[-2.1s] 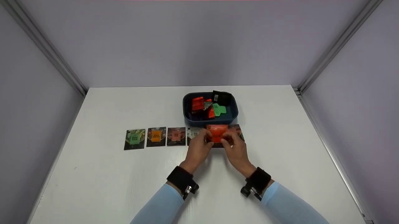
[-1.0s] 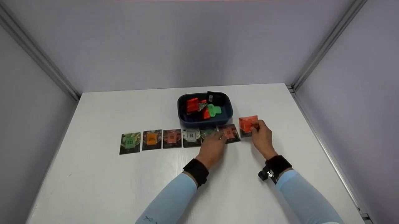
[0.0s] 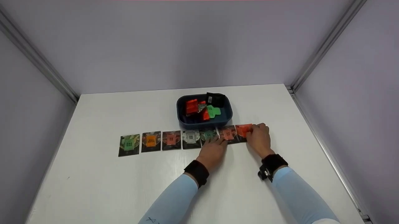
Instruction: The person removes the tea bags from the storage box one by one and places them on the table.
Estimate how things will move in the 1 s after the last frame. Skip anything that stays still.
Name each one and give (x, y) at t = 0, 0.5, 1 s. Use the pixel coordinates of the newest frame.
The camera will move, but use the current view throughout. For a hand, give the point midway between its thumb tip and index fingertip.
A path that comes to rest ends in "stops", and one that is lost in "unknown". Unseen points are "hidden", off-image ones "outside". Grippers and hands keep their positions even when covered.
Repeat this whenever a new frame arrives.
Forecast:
left hand: (223, 144) (204, 137) (190, 124)
right hand: (249, 132) (232, 121) (209, 113)

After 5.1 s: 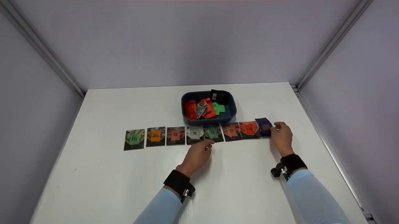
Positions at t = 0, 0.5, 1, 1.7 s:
left hand: (212, 145) (203, 146) (193, 127) (197, 114)
right hand: (274, 125) (255, 126) (222, 118) (206, 105)

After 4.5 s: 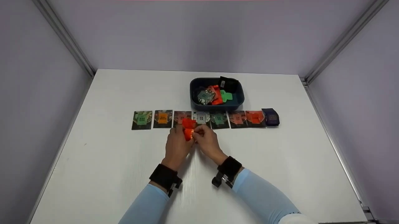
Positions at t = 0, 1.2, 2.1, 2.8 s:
red oblong tea packet: (189, 129) (140, 138) (140, 135) (136, 140)
left hand: (187, 132) (139, 144) (140, 134) (202, 100)
right hand: (192, 133) (194, 136) (198, 132) (215, 97)

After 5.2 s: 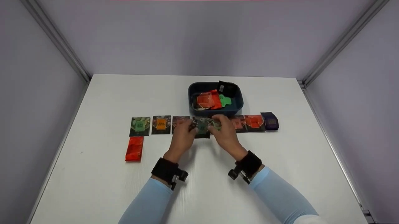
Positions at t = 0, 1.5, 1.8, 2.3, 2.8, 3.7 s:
gray-green patterned tea bag: (202, 127) (169, 147) (170, 145) (156, 146) stops
left hand: (196, 125) (160, 143) (176, 148) (158, 148) (159, 144) (201, 105)
right hand: (209, 122) (198, 145) (198, 144) (198, 144) (201, 142) (210, 104)

